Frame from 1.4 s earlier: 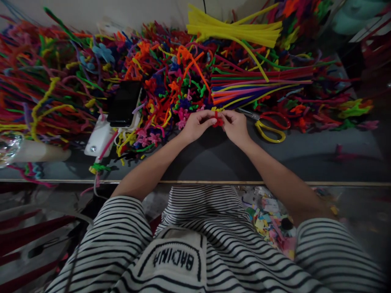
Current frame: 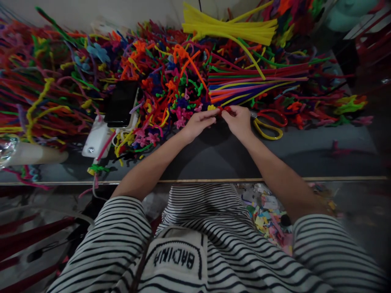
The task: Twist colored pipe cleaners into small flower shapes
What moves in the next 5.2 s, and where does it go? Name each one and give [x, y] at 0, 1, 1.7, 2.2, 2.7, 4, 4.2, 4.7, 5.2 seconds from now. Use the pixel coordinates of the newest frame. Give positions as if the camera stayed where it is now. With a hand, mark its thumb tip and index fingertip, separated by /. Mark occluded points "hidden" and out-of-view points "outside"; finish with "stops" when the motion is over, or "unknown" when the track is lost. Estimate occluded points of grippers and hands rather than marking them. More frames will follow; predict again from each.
red pipe cleaner flower: [220, 112] [217, 120] [220, 119] [218, 115] [219, 119] [211, 116] [211, 117] [211, 111] [212, 113]
left hand: [215, 117]/[219, 111] [208, 123]/[212, 122] [215, 113]/[212, 121] [214, 119]/[210, 115] [213, 109]/[212, 120] [211, 113]/[213, 109] [210, 113]/[211, 110] [214, 113]/[214, 113] [214, 110]/[210, 117]
right hand: [223, 111]/[227, 117] [212, 121]/[216, 124] [215, 122]/[219, 124] [213, 116]/[217, 121] [213, 122]/[217, 125] [211, 114]/[214, 120] [211, 114]/[212, 120] [211, 112]/[212, 122] [222, 110]/[215, 110]

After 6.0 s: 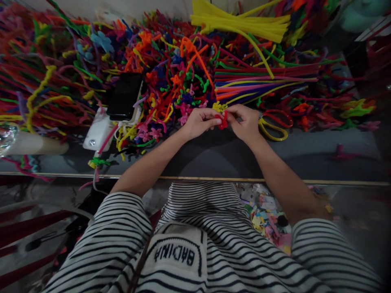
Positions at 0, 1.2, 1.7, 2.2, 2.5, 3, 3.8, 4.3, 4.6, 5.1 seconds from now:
red pipe cleaner flower: [224, 120] [222, 109] [225, 108] [216, 115] [217, 116] [219, 112] [218, 113] [218, 115] [219, 115] [219, 111]
left hand: [225, 121]/[222, 122] [218, 103]/[213, 113] [222, 109]/[217, 118] [213, 109]/[219, 106] [213, 113]/[218, 111] [218, 111]/[213, 115] [214, 111]/[212, 113] [216, 114]/[214, 115] [217, 113]/[214, 117] [220, 109]/[213, 114]
right hand: [223, 112]/[222, 115] [218, 110]/[221, 118] [220, 106]/[226, 120] [213, 116]/[219, 125] [215, 117]/[220, 125] [217, 112]/[219, 124] [220, 121]/[219, 128] [218, 117]/[218, 125] [218, 108]/[221, 113] [219, 110]/[215, 114]

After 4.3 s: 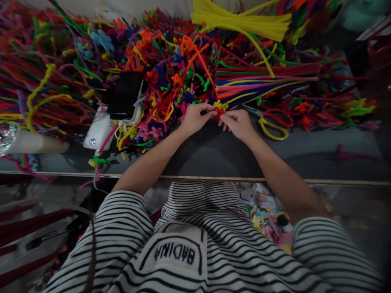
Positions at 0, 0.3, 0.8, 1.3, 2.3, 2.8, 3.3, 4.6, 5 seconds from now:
left hand: [216, 113]/[215, 115] [218, 113]/[214, 117] [220, 108]/[214, 113] [218, 113]/[220, 107] [215, 110]/[219, 108] stops
right hand: [219, 117]/[219, 124] [219, 108]/[221, 112] [220, 109]/[215, 113] [220, 118]/[229, 125] [217, 113]/[218, 119] [216, 111]/[218, 118] [214, 119]/[220, 125] [221, 103]/[216, 114] [217, 112]/[216, 116]

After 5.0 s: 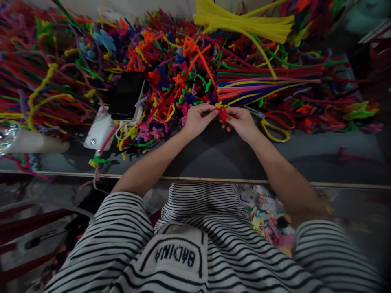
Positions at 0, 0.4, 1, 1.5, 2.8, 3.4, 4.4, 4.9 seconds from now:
left hand: [220, 110]/[219, 112] [217, 110]/[217, 112] [221, 112]/[219, 116] [217, 104]/[219, 108] [221, 120]/[216, 125] [221, 111]/[219, 113] [221, 117]/[216, 120] [223, 111]/[218, 119]
right hand: [219, 113]/[218, 117] [217, 115]/[218, 120] [220, 115]/[218, 114] [220, 110]/[222, 118] [219, 123]/[227, 127] [221, 116]/[224, 121] [221, 120]/[224, 124] [220, 117]/[221, 121]

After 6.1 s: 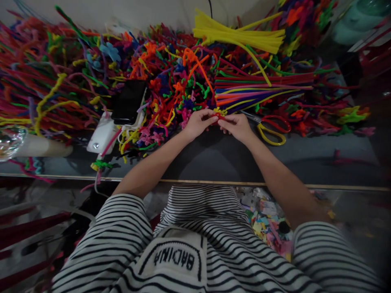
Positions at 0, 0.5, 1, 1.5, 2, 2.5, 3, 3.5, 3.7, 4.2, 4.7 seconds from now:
red pipe cleaner flower: [219, 118] [219, 118] [220, 125] [222, 128] [216, 113] [215, 117] [216, 121] [215, 121] [214, 122] [215, 122] [218, 121]
left hand: [221, 116]/[215, 120] [223, 118]/[216, 121] [222, 127]/[217, 126] [223, 131]/[217, 129] [222, 112]/[215, 117] [223, 114]/[218, 122] [223, 118]/[218, 126] stops
right hand: [215, 120]/[219, 128] [219, 112]/[224, 122] [221, 116]/[223, 123] [215, 122]/[221, 128] [220, 116]/[222, 115] [221, 118]/[219, 117] [219, 122]/[218, 121] [218, 122]/[218, 122] [218, 122]/[219, 124] [219, 122]/[219, 125] [221, 121]/[219, 117]

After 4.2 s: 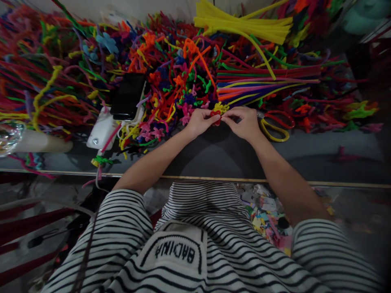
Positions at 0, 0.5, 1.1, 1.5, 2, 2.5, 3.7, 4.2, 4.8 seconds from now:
left hand: [225, 114]/[219, 123] [225, 115]/[221, 121] [225, 106]/[218, 117] [224, 112]/[217, 122] [224, 113]/[216, 122] [223, 113]/[214, 123] [223, 117]/[218, 120] stops
right hand: [221, 117]/[220, 120] [222, 116]/[221, 112] [220, 113]/[219, 109] [220, 113]/[220, 113] stops

